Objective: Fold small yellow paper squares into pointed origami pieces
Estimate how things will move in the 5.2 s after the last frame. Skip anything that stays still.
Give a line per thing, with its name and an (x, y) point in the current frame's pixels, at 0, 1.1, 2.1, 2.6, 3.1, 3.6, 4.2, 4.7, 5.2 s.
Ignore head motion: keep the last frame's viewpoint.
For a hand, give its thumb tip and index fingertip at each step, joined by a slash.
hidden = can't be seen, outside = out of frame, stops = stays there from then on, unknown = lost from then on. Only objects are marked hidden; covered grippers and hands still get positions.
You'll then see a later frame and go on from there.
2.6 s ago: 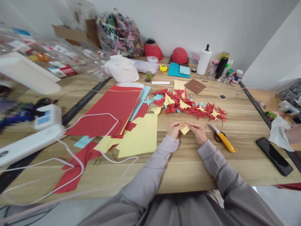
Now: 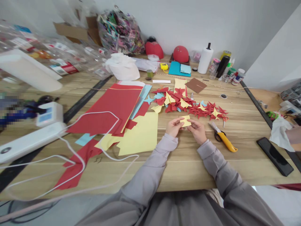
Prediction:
left hand: (186, 123)/(185, 118) (185, 123)/(184, 121) (187, 124)/(186, 122) (186, 123)/(184, 119) (188, 126)/(184, 120) (189, 126)/(186, 120) (191, 127)/(188, 122) (191, 128)/(188, 122) (189, 130)/(187, 121)
right hand: (187, 127)/(187, 120) (188, 127)/(189, 122) (188, 124)/(189, 121) (190, 124)/(190, 122) (190, 123)/(192, 122) (192, 121)/(194, 123) stops

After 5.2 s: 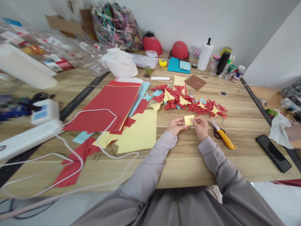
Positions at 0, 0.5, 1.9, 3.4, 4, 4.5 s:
left hand: (189, 127)/(187, 119) (188, 123)/(186, 120) (189, 126)/(186, 119) (192, 125)/(190, 127) stops

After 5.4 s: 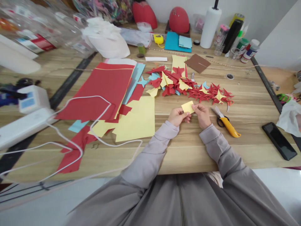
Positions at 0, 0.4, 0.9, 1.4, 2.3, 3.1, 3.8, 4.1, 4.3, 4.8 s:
left hand: (193, 112)/(190, 113) (193, 113)/(190, 113) (193, 113)/(190, 115) (192, 115)/(189, 116) (191, 115)/(188, 115) (192, 114)/(186, 116) (189, 110)/(185, 109) (188, 110)/(186, 110) (188, 110)/(186, 111) (187, 107)/(185, 109)
right hand: (192, 106)/(193, 111) (189, 109)/(192, 113) (192, 107)/(193, 111) (190, 108)/(191, 113) (193, 106)/(193, 111) (188, 110)/(190, 112) (188, 110)/(189, 112) stops

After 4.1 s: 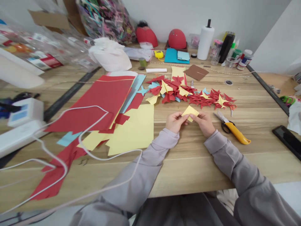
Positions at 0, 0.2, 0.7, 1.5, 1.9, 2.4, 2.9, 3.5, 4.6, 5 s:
left hand: (190, 115)/(188, 116) (190, 115)/(187, 117) (188, 112)/(186, 115) (185, 109)/(183, 115) (189, 113)/(187, 110) (185, 110)/(186, 111) (186, 110)/(185, 106) (186, 110)/(186, 110) (182, 107)/(184, 109) (186, 112)/(184, 108)
right hand: (190, 116)/(191, 118) (189, 117)/(189, 119) (190, 114)/(189, 118) (188, 117)/(187, 117) (188, 116)/(187, 116) (186, 118)/(187, 119) (186, 118)/(187, 117) (186, 122)/(186, 118) (188, 115)/(187, 118) (190, 114)/(190, 109)

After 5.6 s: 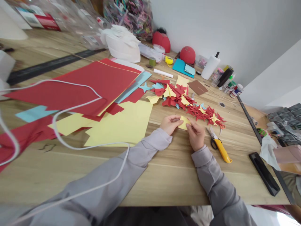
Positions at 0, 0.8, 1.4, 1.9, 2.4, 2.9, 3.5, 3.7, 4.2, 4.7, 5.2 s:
small yellow paper square: (184, 123) (181, 126) (182, 125) (181, 128) stops
right hand: (187, 125)/(187, 119) (185, 128)/(182, 122) (183, 126)/(183, 123) (182, 127)/(182, 127) (183, 127)/(182, 128) stops

